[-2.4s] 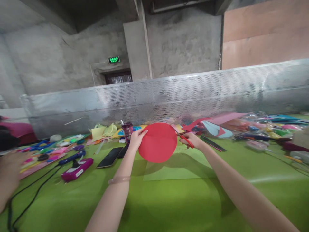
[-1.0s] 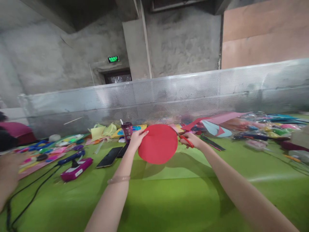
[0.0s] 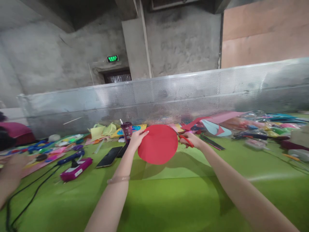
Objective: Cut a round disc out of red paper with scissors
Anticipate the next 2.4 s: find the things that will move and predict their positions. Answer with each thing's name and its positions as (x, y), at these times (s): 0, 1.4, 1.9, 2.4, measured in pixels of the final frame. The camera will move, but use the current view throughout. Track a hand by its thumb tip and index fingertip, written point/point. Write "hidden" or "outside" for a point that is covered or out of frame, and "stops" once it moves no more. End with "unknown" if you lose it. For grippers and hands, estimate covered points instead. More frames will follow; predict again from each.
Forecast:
red paper disc: (158, 144) (136, 122) (139, 122) (142, 122)
red-handled scissors: (183, 138) (190, 128) (208, 136) (227, 145)
left hand: (149, 131)/(149, 131) (135, 131)/(136, 130) (136, 132)/(137, 132) (137, 133)/(137, 133)
right hand: (180, 141)/(183, 143) (190, 130)/(192, 133) unknown

